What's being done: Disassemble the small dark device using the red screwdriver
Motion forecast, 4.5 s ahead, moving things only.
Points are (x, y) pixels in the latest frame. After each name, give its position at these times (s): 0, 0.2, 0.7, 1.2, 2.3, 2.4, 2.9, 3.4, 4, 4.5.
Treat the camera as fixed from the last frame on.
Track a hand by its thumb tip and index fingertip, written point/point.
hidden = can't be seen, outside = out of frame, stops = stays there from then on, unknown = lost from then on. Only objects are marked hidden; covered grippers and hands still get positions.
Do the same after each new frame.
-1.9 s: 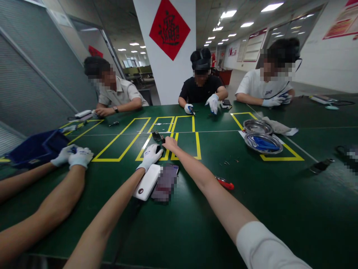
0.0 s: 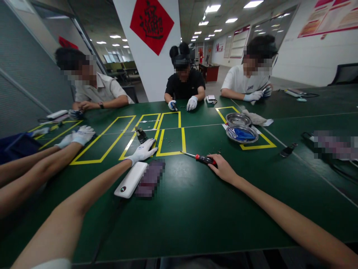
red and black screwdriver: (201, 158) (203, 157) (208, 159) (209, 159) (207, 177) (207, 178) (206, 182) (194, 200) stops
small dark device: (288, 151) (288, 151) (288, 151) (288, 151) (288, 151) (288, 151) (288, 151) (292, 150) (202, 164) (192, 157)
left hand: (156, 149)/(155, 141) (165, 143)/(163, 136) (199, 140)/(199, 136) (168, 130)/(163, 127) (212, 139)/(214, 140) (214, 137)/(216, 139) (203, 150)/(202, 145) (207, 184)/(207, 186) (208, 175)/(204, 157) (197, 163)/(194, 150)
right hand: (210, 165)/(207, 157) (210, 165)/(207, 157) (212, 166)/(209, 159) (213, 168)/(210, 160) (212, 180)/(208, 173) (212, 180)/(208, 173) (210, 186)/(205, 176) (290, 149)/(313, 143) (225, 163)/(222, 156) (206, 152)/(205, 151)

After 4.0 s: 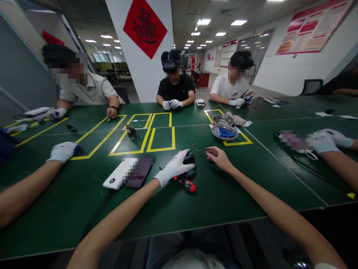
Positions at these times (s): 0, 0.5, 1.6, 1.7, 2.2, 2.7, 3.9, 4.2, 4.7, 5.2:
small dark device: (189, 158) (180, 152) (180, 147) stops
left hand: (193, 165)/(190, 150) (184, 156)/(182, 145) (185, 149)/(184, 145) stops
right hand: (207, 155)/(206, 149) (192, 146)/(192, 146) (187, 146)/(185, 146) (186, 145)/(185, 145) (185, 144)/(184, 145) (185, 144)/(184, 145) (186, 147)/(185, 146) stops

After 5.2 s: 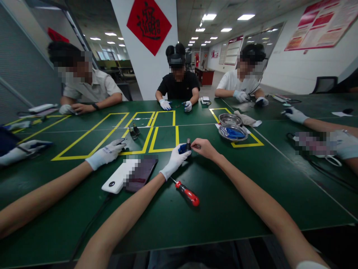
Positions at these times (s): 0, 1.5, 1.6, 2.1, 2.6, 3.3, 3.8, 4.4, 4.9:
right hand: (193, 149)/(191, 148) (193, 148)/(192, 148) (193, 148)/(191, 148) (192, 149)/(191, 148) (190, 149)/(193, 148) (193, 149)/(191, 148) (192, 148)/(192, 148) (194, 146)/(192, 146) (204, 144)/(203, 144)

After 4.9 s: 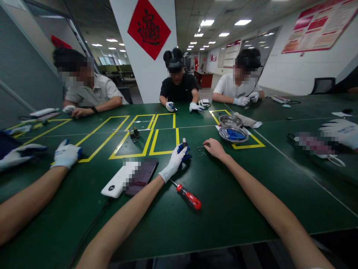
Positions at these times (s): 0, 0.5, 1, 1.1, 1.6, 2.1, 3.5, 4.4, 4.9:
right hand: (205, 146)/(204, 145) (202, 148)/(202, 148) (205, 147)/(203, 149) (205, 148)/(203, 149) (202, 148)/(200, 145) (194, 149)/(192, 148) (191, 151)/(189, 151) (198, 147)/(199, 148) (200, 144)/(199, 145)

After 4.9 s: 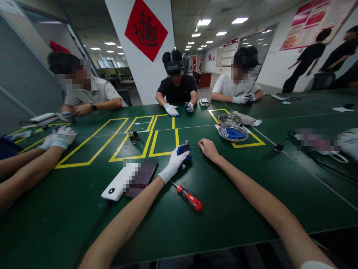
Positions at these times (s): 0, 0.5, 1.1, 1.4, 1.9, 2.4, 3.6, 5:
red and black screwdriver: (186, 196) (186, 196) (186, 196) (186, 196) (186, 196) (186, 196) (213, 156) (217, 149)
right hand: (199, 144)/(199, 145) (191, 147)/(190, 144) (190, 148)/(190, 147) (191, 147)/(189, 147) (191, 148)/(190, 149) (192, 151)/(189, 151) (220, 153)/(219, 149) (225, 151)/(228, 143)

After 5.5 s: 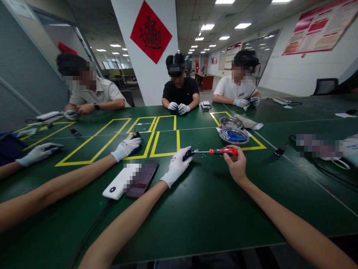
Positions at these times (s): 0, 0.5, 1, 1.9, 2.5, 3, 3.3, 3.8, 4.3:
red and black screwdriver: (217, 152) (218, 152) (221, 151) (203, 166) (196, 176) stops
small dark device: (189, 154) (190, 155) (189, 153) (177, 148) (179, 150) (188, 155) (190, 156) (193, 158) (194, 159)
left hand: (192, 158)/(192, 148) (192, 159)/(192, 151) (191, 157)/(189, 150) (184, 150)/(179, 146) (186, 151)/(182, 148) (191, 157)/(190, 151) (193, 159)/(192, 150) (193, 161)/(194, 153) (194, 162)/(196, 155)
right hand: (225, 154)/(228, 146) (226, 152)/(229, 146) (230, 150)/(231, 146) (209, 171)/(208, 164) (204, 167)/(202, 169) (206, 168)/(203, 170) (207, 161)/(204, 159) (198, 156)/(197, 157) (199, 156)/(197, 157)

